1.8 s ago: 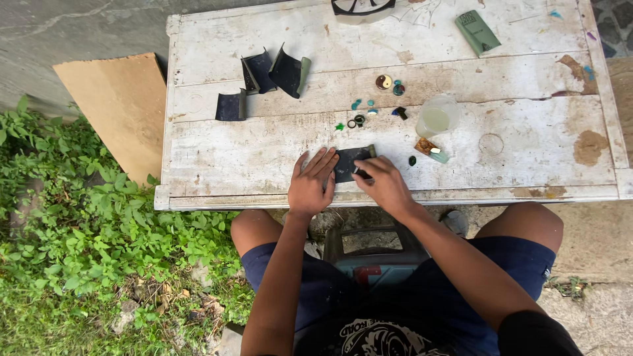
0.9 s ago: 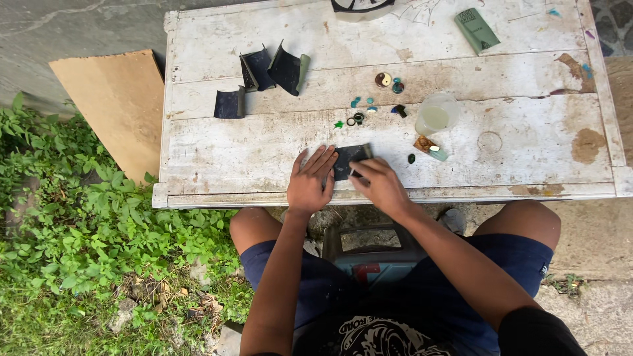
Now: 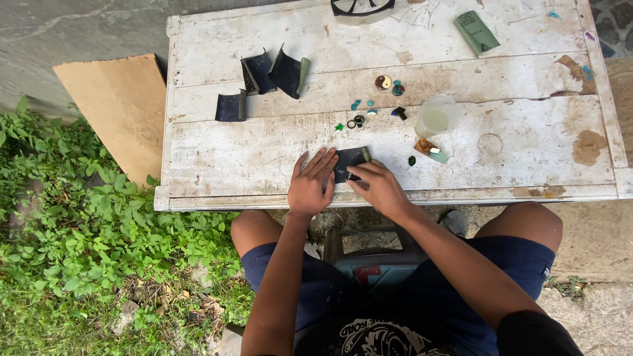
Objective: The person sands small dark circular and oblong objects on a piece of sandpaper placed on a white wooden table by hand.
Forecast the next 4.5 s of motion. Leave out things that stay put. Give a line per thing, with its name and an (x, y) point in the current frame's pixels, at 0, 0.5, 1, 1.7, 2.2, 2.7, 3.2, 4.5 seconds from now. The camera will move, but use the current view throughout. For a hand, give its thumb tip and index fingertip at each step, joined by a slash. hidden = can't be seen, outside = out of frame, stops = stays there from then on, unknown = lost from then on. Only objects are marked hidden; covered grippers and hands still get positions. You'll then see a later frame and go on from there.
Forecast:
small dark oblong piece: (356, 178) (373, 170) (362, 169) (360, 177) (361, 171) (370, 161) (359, 174) (362, 167)
right hand: (350, 178)/(345, 165) (367, 164)/(359, 155) (355, 168)/(357, 156) (353, 175)/(350, 161) (356, 172)/(353, 161) (361, 161)/(361, 150) (352, 175)/(351, 167) (354, 169)/(353, 158)

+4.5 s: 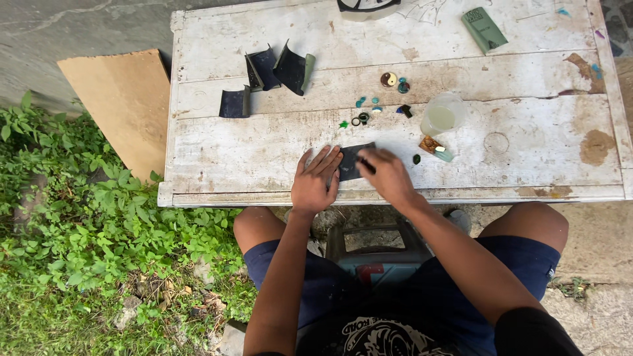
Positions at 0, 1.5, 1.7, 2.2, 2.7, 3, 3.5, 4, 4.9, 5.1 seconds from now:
right hand: (358, 166)/(358, 156) (366, 166)/(367, 158) (361, 176)/(359, 170) (359, 178)/(358, 168) (366, 169)/(368, 160) (362, 174)/(363, 164) (368, 168)/(369, 158) stops

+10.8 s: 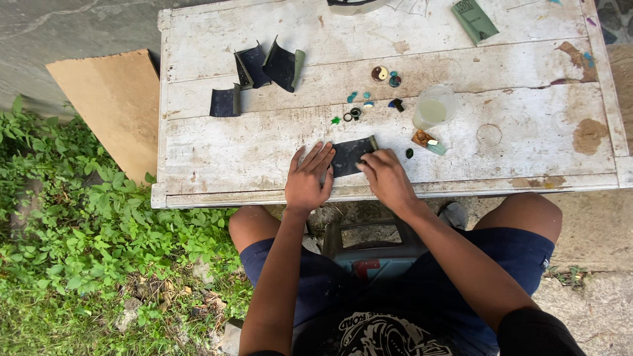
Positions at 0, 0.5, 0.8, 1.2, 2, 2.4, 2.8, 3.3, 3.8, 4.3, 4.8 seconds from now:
small dark oblong piece: (364, 163) (362, 165) (364, 162) (371, 154) (372, 154) (366, 159) (365, 155) (369, 150) (362, 152) (356, 158) (359, 161)
right hand: (358, 165)/(362, 157) (358, 166)/(360, 158) (360, 167)/(363, 159) (366, 157)/(369, 151) (368, 157)/(372, 151) (358, 163)/(362, 156) (358, 160)/(363, 153) (363, 150)/(369, 144) (357, 154)/(360, 148) (352, 162)/(353, 156) (356, 161)/(357, 154)

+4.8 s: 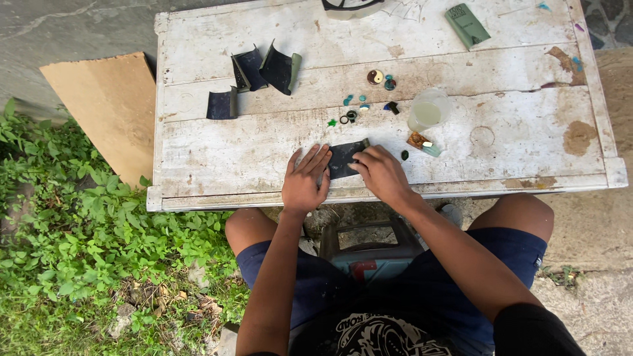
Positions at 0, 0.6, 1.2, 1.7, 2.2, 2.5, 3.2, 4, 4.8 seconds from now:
small dark oblong piece: (356, 162) (366, 152) (360, 162) (356, 165) (354, 166) (354, 161) (373, 135) (397, 105) (397, 105)
right hand: (353, 163)/(354, 155) (358, 160)/(362, 154) (355, 166)/(357, 160) (354, 168)/(356, 161) (351, 169)/(353, 162) (351, 163)/(351, 156) (376, 123)/(380, 118) (352, 118)/(353, 111) (355, 127)/(354, 118)

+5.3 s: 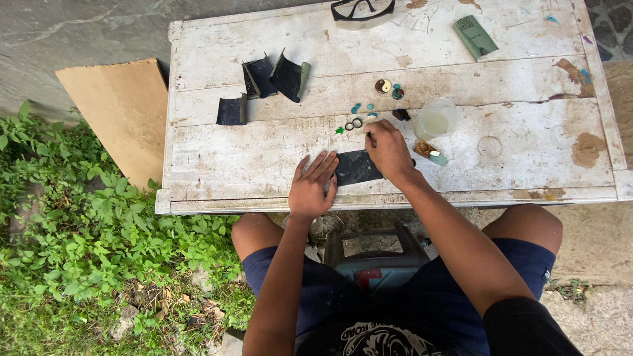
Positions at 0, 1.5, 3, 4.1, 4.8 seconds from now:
right hand: (369, 136)/(367, 127) (400, 131)/(401, 118) (356, 173)/(355, 173) (362, 164)/(358, 164) (358, 172)/(355, 171)

